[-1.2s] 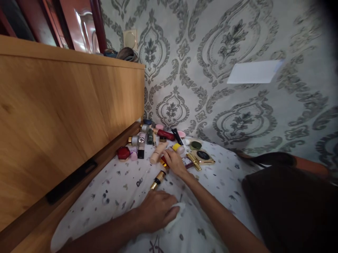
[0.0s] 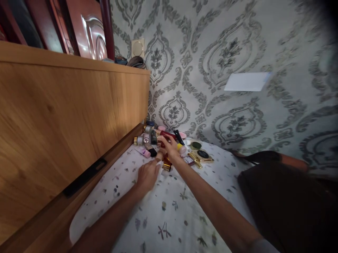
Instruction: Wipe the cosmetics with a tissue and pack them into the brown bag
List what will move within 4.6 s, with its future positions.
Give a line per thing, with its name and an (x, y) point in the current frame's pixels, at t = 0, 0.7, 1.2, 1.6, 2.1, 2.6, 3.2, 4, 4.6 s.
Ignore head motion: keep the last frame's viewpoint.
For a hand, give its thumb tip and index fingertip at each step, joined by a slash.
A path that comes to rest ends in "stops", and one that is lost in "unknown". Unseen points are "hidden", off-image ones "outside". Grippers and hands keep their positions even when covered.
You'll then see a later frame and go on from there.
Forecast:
red cream jar with gold lid: (161, 143) (182, 149) (192, 170) (191, 176) (218, 234) outside outside outside outside
white tissue: (160, 164) (168, 149) (178, 168) (178, 175) (190, 200) (221, 245) (220, 250) (260, 214) (207, 218)
brown leather bag: (288, 207) (288, 207) (288, 207) (288, 207) (288, 207) (288, 207) (288, 207) outside outside
left hand: (158, 165)/(158, 166) (166, 144)/(165, 141) (180, 163)/(179, 159) (182, 174)/(181, 168) (191, 194)/(195, 191) (225, 239)/(223, 225) (226, 244)/(225, 231) (266, 216)/(271, 206) (208, 234)/(211, 220)
right hand: (161, 136)/(163, 135) (192, 147)/(189, 147) (186, 176)/(190, 163) (185, 180)/(189, 176) (215, 251)/(216, 226) outside outside outside outside

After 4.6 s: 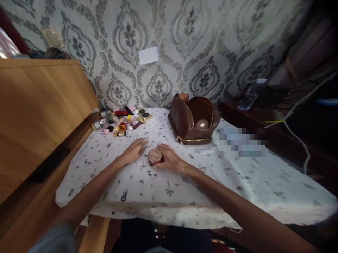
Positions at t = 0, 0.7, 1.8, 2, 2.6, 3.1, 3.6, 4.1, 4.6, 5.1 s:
red cream jar with gold lid: (155, 157) (153, 146) (155, 149) (155, 147) (151, 146) (152, 151) (151, 146) (153, 143) (153, 147) (148, 144)
white tissue: (145, 143) (148, 141) (150, 146) (149, 145) (143, 144) (150, 144) (142, 141) (142, 146) (154, 143) (141, 140)
left hand: (145, 148)/(148, 143) (144, 141)/(150, 137) (155, 150)/(154, 141) (155, 150)/(154, 141) (146, 147)/(146, 136) (147, 148)/(152, 139) (140, 141)/(147, 138) (142, 144)/(141, 143) (150, 143)/(155, 143) (142, 131)/(142, 140)
right hand: (153, 167)/(154, 149) (149, 152)/(151, 146) (157, 154)/(156, 139) (155, 157)/(154, 138) (145, 151)/(148, 140) (145, 155)/(146, 146) (144, 153)/(149, 140) (147, 149)/(153, 136) (148, 149)/(149, 140) (144, 151)/(149, 139)

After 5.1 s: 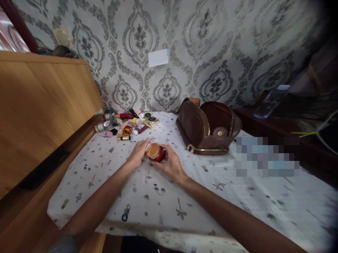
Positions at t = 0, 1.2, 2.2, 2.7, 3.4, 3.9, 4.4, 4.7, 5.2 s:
red cream jar with gold lid: (156, 153) (167, 150) (167, 152) (169, 151) (165, 152) (166, 151) (165, 153) stops
white tissue: (148, 147) (166, 146) (159, 159) (161, 156) (154, 158) (155, 156) (156, 158) stops
left hand: (150, 137)/(149, 147) (162, 152)/(169, 148) (157, 146)/(161, 146) (159, 148)/(164, 146) (154, 144)/(158, 143) (155, 145)/(158, 144) (156, 147)/(161, 147) (157, 147)/(161, 148) (159, 149)/(163, 150)
right hand: (152, 160)/(157, 146) (171, 142)/(168, 143) (171, 142)/(167, 144) (172, 142)/(170, 143) (160, 158)/(168, 132) (160, 158)/(165, 145) (159, 158)/(165, 153) (160, 158)/(164, 150) (158, 159)/(162, 151)

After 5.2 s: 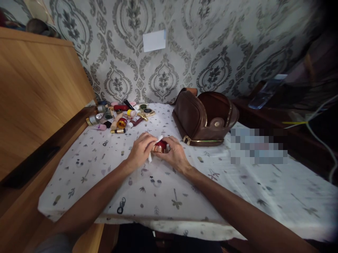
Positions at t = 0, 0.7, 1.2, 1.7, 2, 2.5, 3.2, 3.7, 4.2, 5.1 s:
white tissue: (152, 152) (153, 150) (160, 139) (151, 152) (149, 148) (149, 144) (149, 149) (148, 148) (148, 146) (144, 151)
left hand: (154, 141)/(159, 142) (154, 141)/(159, 142) (156, 144)/(161, 141) (158, 145)/(159, 139) (153, 144)/(157, 135) (147, 142)/(151, 139) (156, 145)/(159, 141) (154, 142)/(157, 139) (155, 142)/(154, 138) (151, 137)/(148, 140)
right hand: (154, 152)/(158, 143) (158, 151)/(160, 141) (156, 151)/(160, 145) (155, 154)/(158, 136) (156, 151)/(158, 142) (158, 150)/(156, 138) (156, 152)/(158, 146) (154, 151)/(155, 142) (153, 150)/(156, 138) (151, 154)/(156, 141)

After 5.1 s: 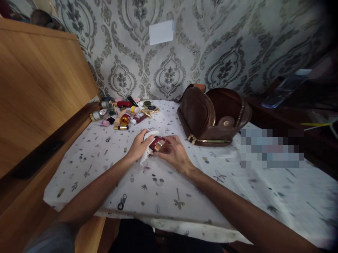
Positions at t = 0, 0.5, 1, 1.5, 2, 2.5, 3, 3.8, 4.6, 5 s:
red cream jar with gold lid: (159, 145) (158, 145) (156, 146) (155, 145) (153, 147) (154, 146) (154, 147) stops
white tissue: (147, 148) (150, 155) (140, 156) (142, 150) (140, 153) (141, 152) (138, 151) stops
left hand: (154, 135)/(151, 138) (155, 140)/(161, 135) (154, 138)/(155, 140) (152, 136)/(153, 139) (151, 135)/(150, 139) (151, 136)/(152, 137) (151, 141)/(150, 142) (153, 146)/(153, 147) (152, 143)/(153, 141) (149, 142)/(148, 141)
right hand: (154, 152)/(160, 139) (158, 149)/(159, 138) (157, 152)/(156, 139) (157, 151)/(159, 139) (156, 155)/(156, 140) (156, 151)/(158, 139) (156, 152)/(157, 140) (155, 154)/(156, 142) (155, 154)/(153, 142) (156, 154)/(153, 141)

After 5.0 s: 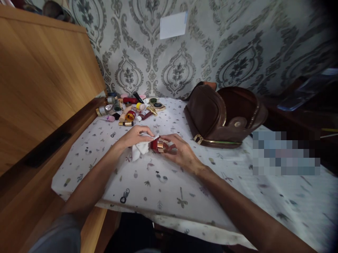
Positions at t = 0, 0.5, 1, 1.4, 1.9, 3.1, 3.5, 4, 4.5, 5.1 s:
white tissue: (140, 148) (142, 148) (143, 150) (143, 150) (146, 144) (148, 154) stops
left hand: (154, 139)/(153, 138) (156, 139)/(156, 140) (161, 136)/(162, 139) (155, 133)/(150, 139) (153, 126)/(148, 133) (161, 136)/(163, 136) (157, 132)/(151, 140) (157, 132)/(157, 137) (156, 132)/(151, 140) (159, 132)/(152, 142)
right hand: (162, 151)/(159, 138) (159, 155)/(163, 143) (163, 153)/(163, 136) (161, 153)/(159, 138) (160, 151)/(161, 136) (162, 148)/(162, 139) (161, 149)/(163, 137) (163, 151)/(161, 139) (164, 151)/(161, 140) (164, 152)/(158, 146)

